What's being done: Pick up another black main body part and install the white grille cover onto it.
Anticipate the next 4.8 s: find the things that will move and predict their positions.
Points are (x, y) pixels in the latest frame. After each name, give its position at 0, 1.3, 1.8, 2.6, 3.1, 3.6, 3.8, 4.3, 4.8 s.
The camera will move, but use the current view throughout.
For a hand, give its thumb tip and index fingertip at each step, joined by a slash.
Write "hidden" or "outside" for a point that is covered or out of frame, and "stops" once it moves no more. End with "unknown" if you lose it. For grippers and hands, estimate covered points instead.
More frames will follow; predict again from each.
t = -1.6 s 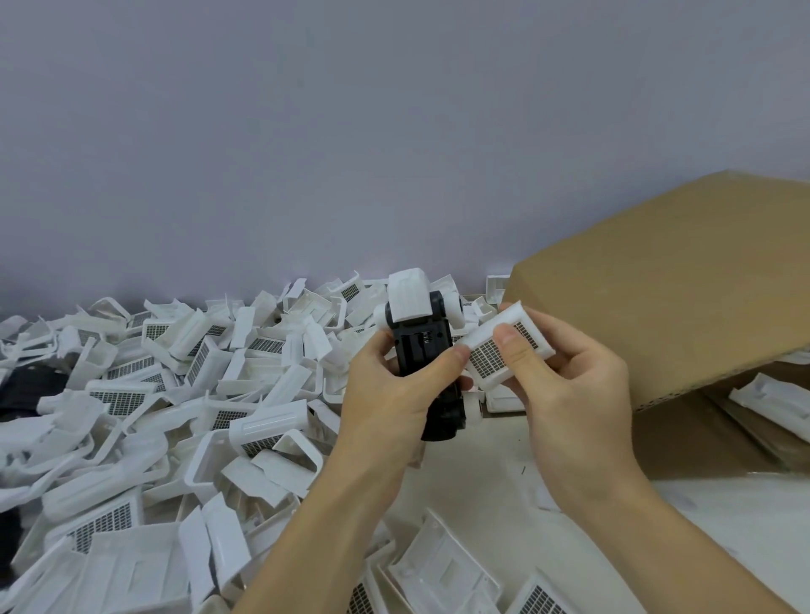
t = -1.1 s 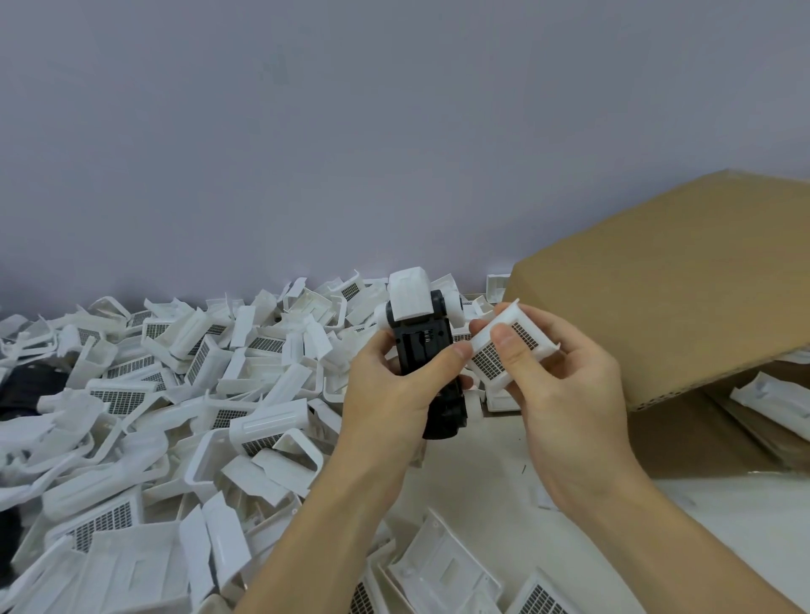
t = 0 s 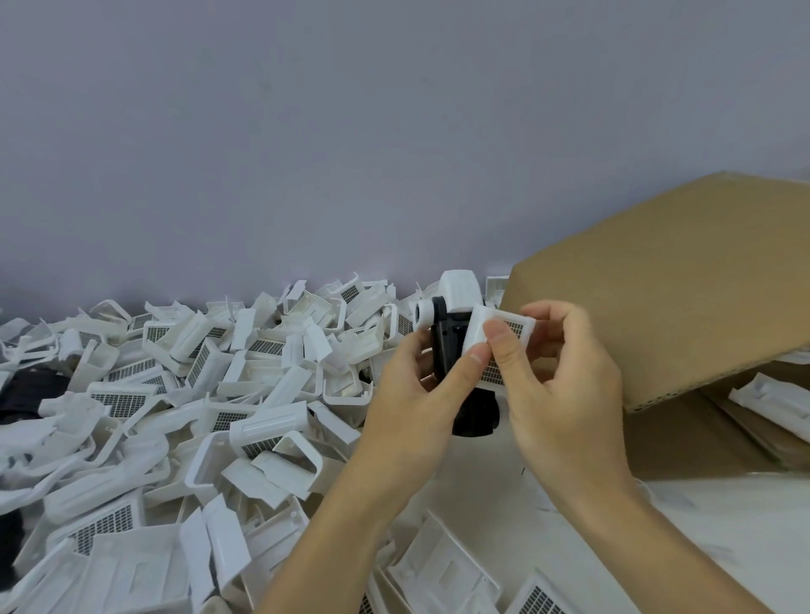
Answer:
black toy robot dog body with white head and legs: (461, 354) (462, 344) (454, 359) (469, 374) (483, 368) (479, 361) (476, 356) (473, 346) (449, 331)
white grille cover: (499, 347) (477, 356) (453, 363) (466, 378) (482, 370) (476, 365) (475, 362) (471, 341) (452, 327)
left hand: (491, 337)/(476, 324) (464, 338)/(491, 328) (438, 329)/(471, 338) (457, 323)/(492, 364) (484, 349)/(500, 353) (457, 334)/(492, 354) (458, 334)/(493, 348) (462, 350)/(481, 334) (461, 348)/(443, 325)
right hand: (498, 319)/(512, 309) (452, 356)/(468, 303) (459, 352)/(433, 350) (484, 339)/(438, 364) (506, 331)/(453, 349) (484, 340)/(453, 356) (490, 342)/(452, 344) (486, 339)/(461, 327) (467, 338)/(462, 312)

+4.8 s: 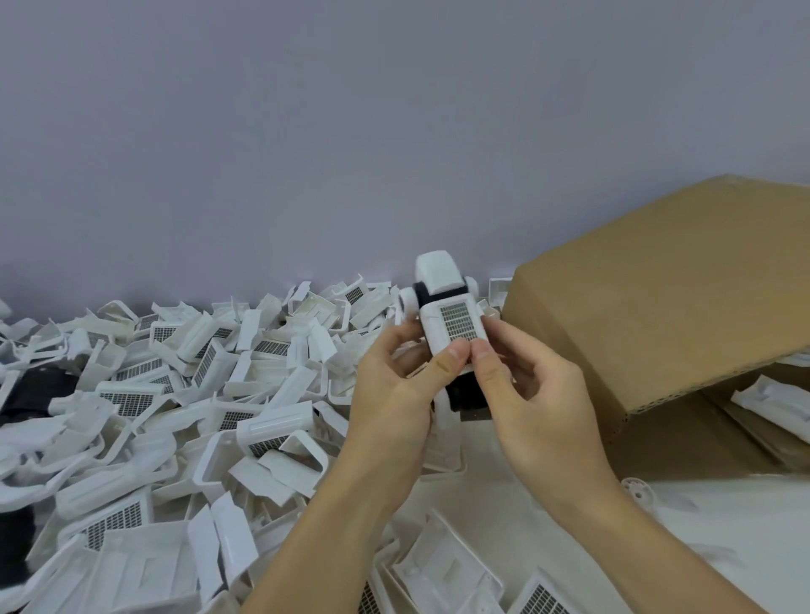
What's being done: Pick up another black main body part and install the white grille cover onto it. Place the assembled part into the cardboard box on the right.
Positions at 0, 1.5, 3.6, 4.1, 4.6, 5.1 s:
left hand: (465, 348)/(447, 326) (384, 315)/(407, 307) unknown
right hand: (471, 339)/(466, 313) (467, 371)/(474, 309) unknown

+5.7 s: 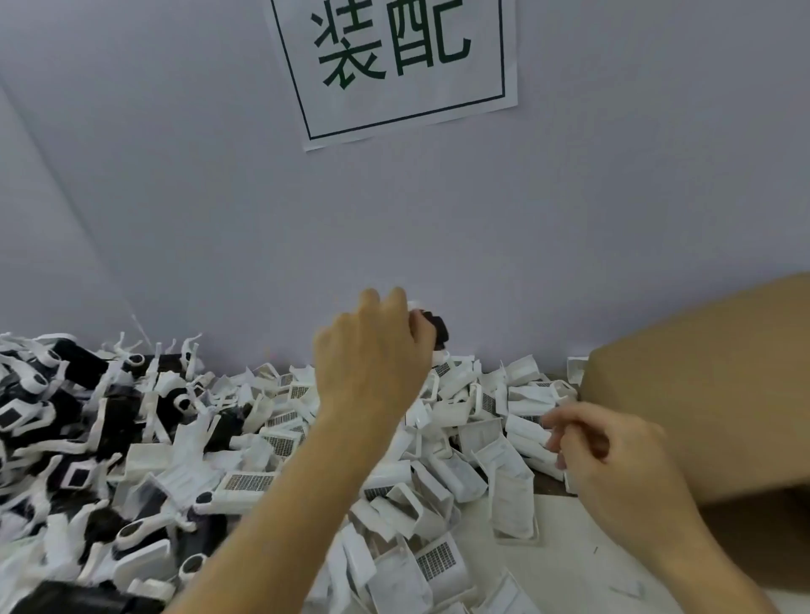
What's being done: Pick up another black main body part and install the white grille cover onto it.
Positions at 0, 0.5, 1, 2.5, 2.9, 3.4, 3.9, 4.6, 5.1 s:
black toy robot dog body with white head and legs: (423, 332) (565, 393) (522, 414) (511, 420) (508, 429) (564, 397) (557, 414) (582, 432) (572, 419)
left hand: (407, 301)/(388, 332) (574, 425)/(579, 449) (500, 378)/(499, 377) (451, 371)/(480, 371) (452, 366)/(478, 361) (522, 373)/(537, 422) (564, 410)/(564, 438) (603, 456)/(587, 462) (583, 437)/(570, 427)
right hand: (568, 425)/(536, 429) (573, 396)/(550, 404) (506, 479)/(526, 409) (518, 448)/(523, 415) (493, 468)/(499, 434) (551, 425)/(566, 388) (555, 407)/(564, 370) (569, 397)/(583, 413) (563, 396)/(573, 395)

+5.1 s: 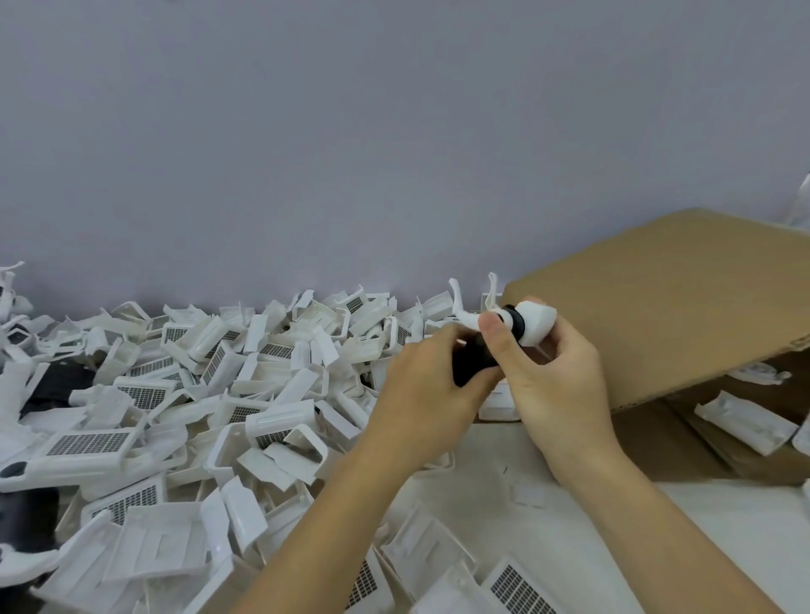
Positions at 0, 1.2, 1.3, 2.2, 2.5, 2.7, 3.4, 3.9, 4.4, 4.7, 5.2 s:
black toy robot dog body with white head and legs: (494, 342) (406, 301) (408, 307) (424, 329) (421, 328) (422, 329) (424, 332) (429, 331) (425, 333) (428, 328) (383, 307)
left hand: (503, 359)/(490, 352) (396, 284)/(421, 306) (388, 288)/(434, 308) (398, 295)/(452, 316) (395, 298)/(450, 326) (400, 300)/(451, 319) (402, 302)/(448, 322) (409, 301)/(447, 318) (406, 302)/(448, 322) (409, 304)/(454, 322) (389, 286)/(411, 299)
right hand: (487, 315)/(496, 317) (452, 374)/(439, 361) (450, 363)/(439, 350) (434, 363)/(416, 357) (432, 370)/(418, 372) (430, 367)/(416, 374) (434, 374)/(418, 380) (435, 367)/(417, 372) (435, 369)/(424, 380) (434, 365)/(425, 378) (445, 417)/(435, 385)

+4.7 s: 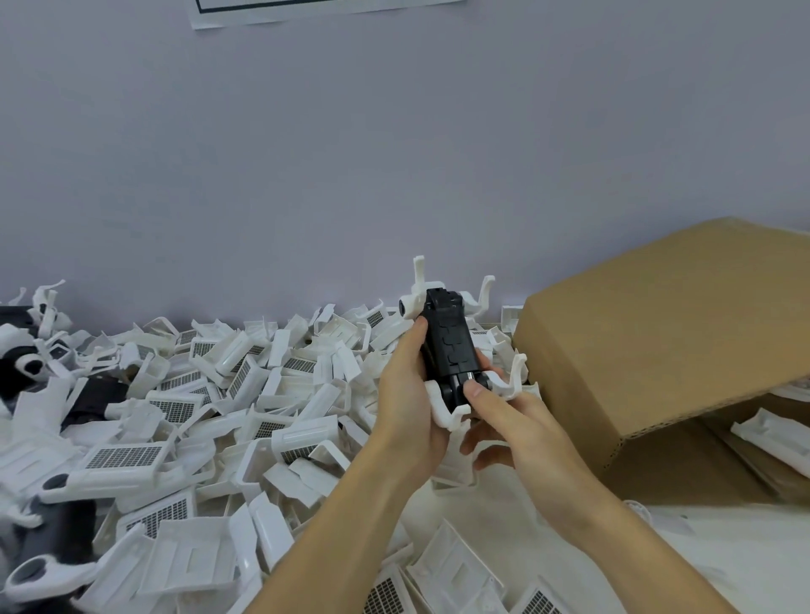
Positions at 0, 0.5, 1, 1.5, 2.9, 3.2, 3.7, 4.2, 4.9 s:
black toy robot dog body with white head and legs: (451, 344) (406, 324) (453, 319) (416, 357) (388, 340) (405, 341) (417, 342) (436, 356) (511, 361)
white grille cover: (451, 451) (451, 451) (460, 442) (480, 429) (514, 388) (529, 399) (545, 401) (528, 407) (531, 370)
left hand: (430, 320)/(476, 338) (411, 302)/(433, 315) (475, 291)/(477, 321) (442, 322)/(438, 347) (396, 306)/(412, 325) (412, 312)/(425, 333) (431, 310)/(437, 329) (429, 348)/(450, 349) (489, 334)/(529, 357)
right hand: (457, 381)/(448, 395) (468, 433)/(457, 400) (474, 431)/(470, 440) (475, 426)/(484, 439) (515, 383)/(500, 379) (496, 383)/(519, 408) (521, 423)/(531, 406) (503, 382)/(499, 390) (506, 357)/(504, 357)

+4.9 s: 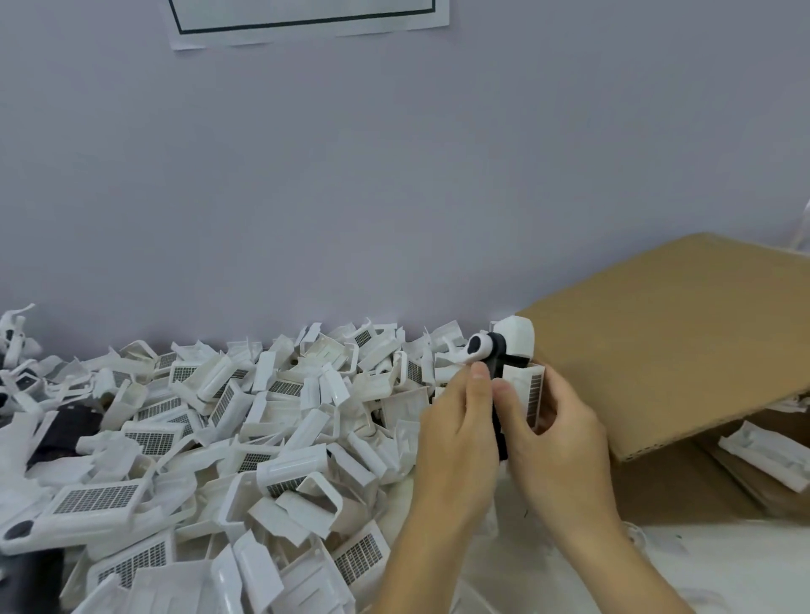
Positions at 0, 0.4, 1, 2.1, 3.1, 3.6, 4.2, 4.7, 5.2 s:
black toy robot dog body with white head and legs: (502, 384) (509, 387) (474, 387) (485, 392) (493, 394) (499, 395) (498, 393) (494, 393) (491, 375)
white grille cover: (524, 396) (521, 398) (479, 390) (483, 392) (493, 398) (500, 402) (498, 396) (494, 394) (491, 371)
left hand: (480, 358)/(520, 379) (485, 365)/(526, 407) (478, 361)/(483, 368) (470, 356)/(490, 393) (489, 357)/(508, 399) (490, 354)/(512, 401) (491, 364)/(515, 404) (492, 366)/(519, 391) (497, 377)/(514, 370)
right hand: (497, 379)/(495, 379) (493, 377)/(498, 397) (478, 387)/(459, 391) (491, 378)/(459, 374) (497, 376)/(468, 363) (504, 364)/(470, 364) (512, 366)/(473, 369) (502, 369)/(471, 368) (512, 367)/(481, 368)

